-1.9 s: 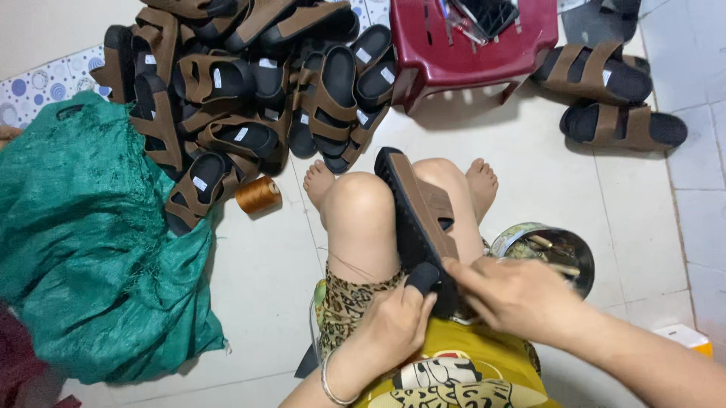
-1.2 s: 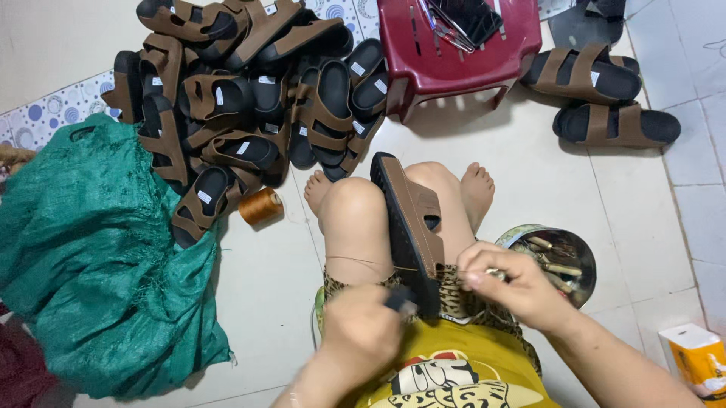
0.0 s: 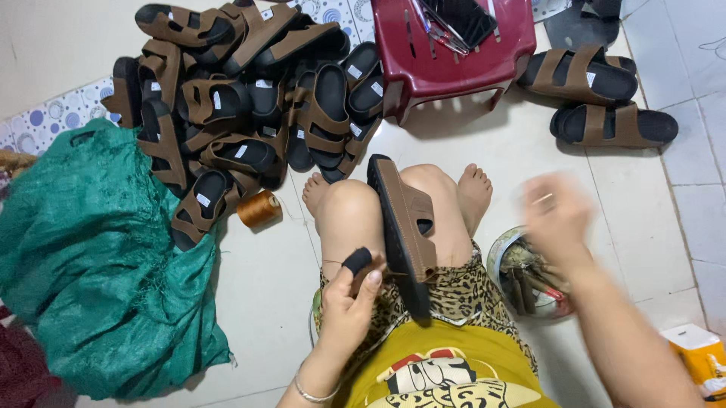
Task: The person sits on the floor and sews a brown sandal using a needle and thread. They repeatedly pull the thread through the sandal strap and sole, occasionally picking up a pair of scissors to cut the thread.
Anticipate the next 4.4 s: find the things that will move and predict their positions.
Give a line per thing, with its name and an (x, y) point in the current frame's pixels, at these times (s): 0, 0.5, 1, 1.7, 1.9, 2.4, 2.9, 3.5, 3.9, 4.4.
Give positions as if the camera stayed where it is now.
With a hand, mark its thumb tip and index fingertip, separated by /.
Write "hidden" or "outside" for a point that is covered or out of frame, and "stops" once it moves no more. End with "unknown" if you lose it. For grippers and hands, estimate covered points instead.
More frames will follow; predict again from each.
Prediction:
wooden-handled sewing awl: (543, 199) hidden hidden hidden hidden hidden (445, 293) (441, 291) (439, 289) hidden
strand of brown thread: (388, 273) (394, 298) (390, 281) (357, 261) (355, 262) (363, 267) (354, 264) (338, 259) (330, 257) (377, 283)
left hand: (378, 280)/(376, 260) (385, 330)/(394, 340) (358, 286)/(374, 285) (273, 213)/(284, 206) (277, 211)/(289, 207) (278, 232)/(291, 248) (296, 249)/(287, 237) (418, 274)/(400, 284) (382, 271)/(382, 257) (348, 280)/(348, 272)
right hand: (528, 193)/(530, 197) (453, 288)/(455, 286) (501, 256)/(493, 237) (449, 314)/(428, 330) (465, 240)/(452, 287) (438, 371)/(468, 380) (438, 294)/(440, 278) (461, 302)/(440, 265) (445, 303)/(427, 285) (589, 225)/(586, 207)

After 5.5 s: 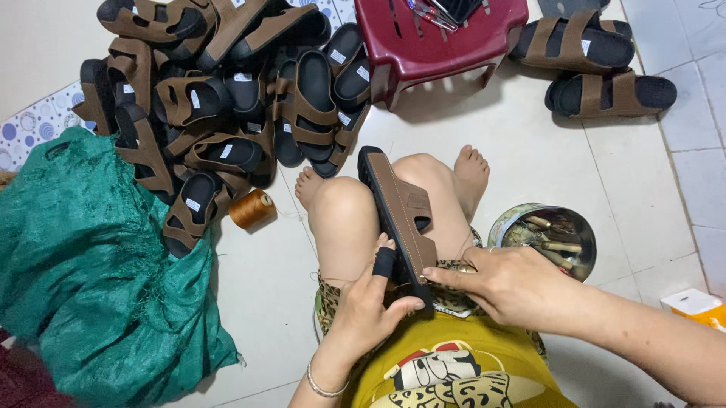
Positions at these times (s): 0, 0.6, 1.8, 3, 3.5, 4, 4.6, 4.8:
wooden-handled sewing awl: (456, 270) hidden (477, 267) hidden hidden hidden hidden hidden
strand of brown thread: (335, 280) (335, 280) (355, 279) (401, 296) (359, 258) (350, 264) (356, 262) (331, 271)
left hand: (422, 307)/(388, 249) (424, 300)/(385, 247) (436, 305)/(435, 324) (399, 342)/(406, 360) (316, 236)/(323, 237) (268, 226)/(282, 221) (301, 259)/(295, 247) (410, 303)/(381, 240)
right hand: (471, 297)/(430, 279) (423, 289)/(432, 277) (454, 274)/(451, 285) (581, 197)/(575, 171) (466, 366)/(481, 380) (474, 223)/(473, 274) (474, 265)/(451, 256) (457, 290)/(422, 270)

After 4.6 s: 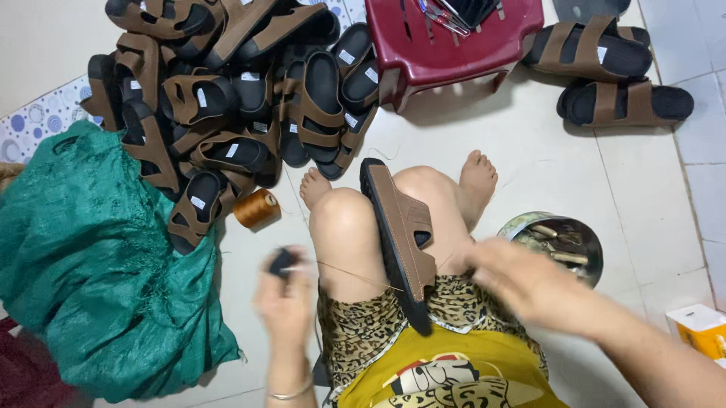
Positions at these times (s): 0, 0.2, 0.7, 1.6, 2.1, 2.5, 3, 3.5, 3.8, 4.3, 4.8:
wooden-handled sewing awl: hidden hidden (458, 282) (430, 287) (458, 284) (487, 281) (464, 282) (658, 196) hidden hidden hidden
strand of brown thread: (357, 275) (332, 284) (332, 284) (405, 294) (388, 291) (359, 291) (356, 291) (393, 286) (387, 285) (385, 294) (357, 272)
left hand: (302, 270)/(297, 257) (411, 319)/(384, 255) (424, 315)/(391, 257) (391, 297)/(393, 288) (352, 301)/(353, 287) (442, 360)/(423, 375) (445, 337)/(427, 340) (378, 315)/(382, 321) (363, 323)/(364, 317) (344, 292)/(342, 330) (275, 228)/(289, 224)
right hand: (477, 282)/(454, 271) (459, 307)/(424, 285) (471, 314)/(431, 287) (435, 301)/(429, 277) (497, 308)/(473, 269) (458, 290)/(456, 302) (436, 300)/(419, 301) (684, 150)/(695, 173) (583, 212)/(575, 179) (466, 386)/(492, 392) (455, 342)/(431, 360)

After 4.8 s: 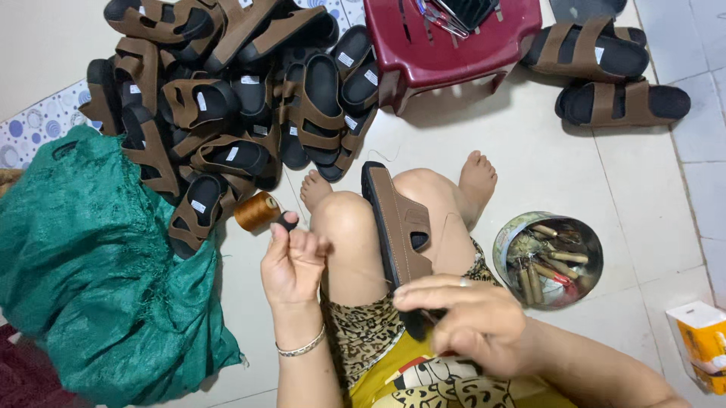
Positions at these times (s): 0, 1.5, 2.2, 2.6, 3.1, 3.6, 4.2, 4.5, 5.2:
wooden-handled sewing awl: hidden hidden hidden (434, 278) (436, 282) (455, 277) (468, 273) (476, 270) hidden
strand of brown thread: (361, 273) (333, 285) (333, 285) (333, 285) (409, 293) (419, 285) (365, 285) (352, 289) (398, 284)
left hand: (277, 230)/(292, 226) (420, 317)/(390, 254) (427, 309)/(387, 258) (428, 312)/(388, 258) (393, 299)/(402, 293) (397, 295)/(388, 274) (436, 333)/(415, 356) (443, 304)/(442, 318) (386, 305)/(385, 317)
right hand: (463, 341)/(438, 359) (464, 300)/(425, 286) (445, 301)/(422, 279) (440, 294)/(424, 272) (444, 295)/(420, 270) (472, 288)/(433, 272) (492, 267)/(494, 273) (447, 277)/(442, 287) (599, 122)/(599, 123)

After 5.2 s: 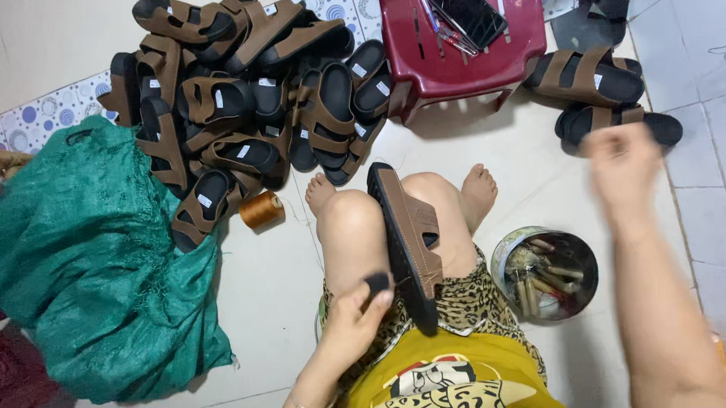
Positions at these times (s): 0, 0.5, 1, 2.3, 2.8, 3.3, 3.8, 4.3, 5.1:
brown sandal with black sole: (407, 243) (407, 243) (407, 243) (401, 228) (399, 223) (403, 236) stops
wooden-handled sewing awl: hidden hidden hidden hidden hidden (432, 270) (499, 252) (459, 258) (466, 277)
strand of brown thread: (402, 281) (391, 264) (355, 260) (337, 271) (337, 271) (341, 277) (385, 271) (359, 266) (394, 275)
left hand: (389, 299)/(387, 312) (340, 238)/(347, 221) (278, 218)/(294, 214) (429, 300)/(396, 248) (430, 295)/(391, 250) (406, 288)/(397, 295) (354, 274)/(353, 269) (439, 293)/(437, 300) (382, 285)/(378, 259)
right hand: (597, 137)/(596, 139) (458, 307)/(446, 286) (443, 229)/(446, 264) (459, 288)/(435, 272) (419, 272)/(428, 262) (439, 283)/(419, 258) (495, 266)/(467, 242) (435, 266)/(432, 269) (542, 187)/(545, 179)

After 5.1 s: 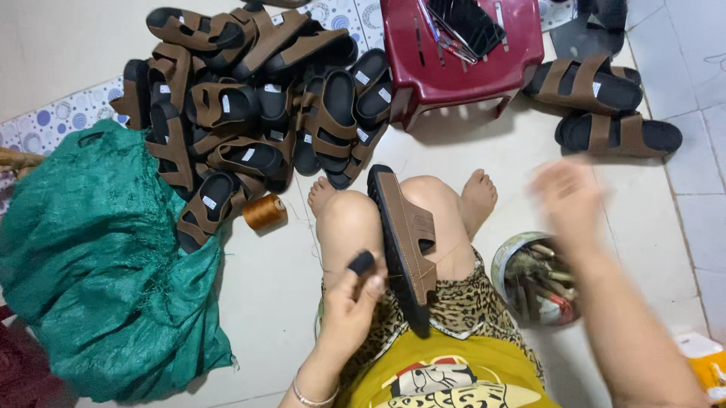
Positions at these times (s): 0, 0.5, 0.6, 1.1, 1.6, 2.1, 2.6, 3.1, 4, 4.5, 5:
brown sandal with black sole: (404, 246) (404, 246) (404, 246) (404, 246) (404, 246) (400, 229) (392, 219) (398, 228) (383, 288) stops
wooden-handled sewing awl: (463, 277) (468, 287) hidden hidden hidden hidden hidden (426, 264) (458, 270) stops
strand of brown thread: (394, 275) (380, 263) (366, 253) (354, 260) (390, 267) (337, 268) stops
left hand: (380, 284)/(378, 259) (333, 241)/(354, 247) (303, 227)/(311, 217) (285, 223)/(295, 224) (347, 261)/(348, 249) (414, 299)/(392, 246) (425, 293)/(393, 250) (419, 297)/(395, 248) (434, 350)/(454, 344) (400, 401)/(416, 303) (364, 292)/(407, 287)
right hand: (540, 190)/(543, 181) (447, 301)/(431, 266) (460, 308)/(458, 312) (437, 229)/(443, 265) (458, 281)/(425, 261) (454, 280)/(422, 270) (455, 284)/(427, 270) (426, 273)/(425, 263) outside/(404, 400) outside/(360, 362) outside/(357, 290)

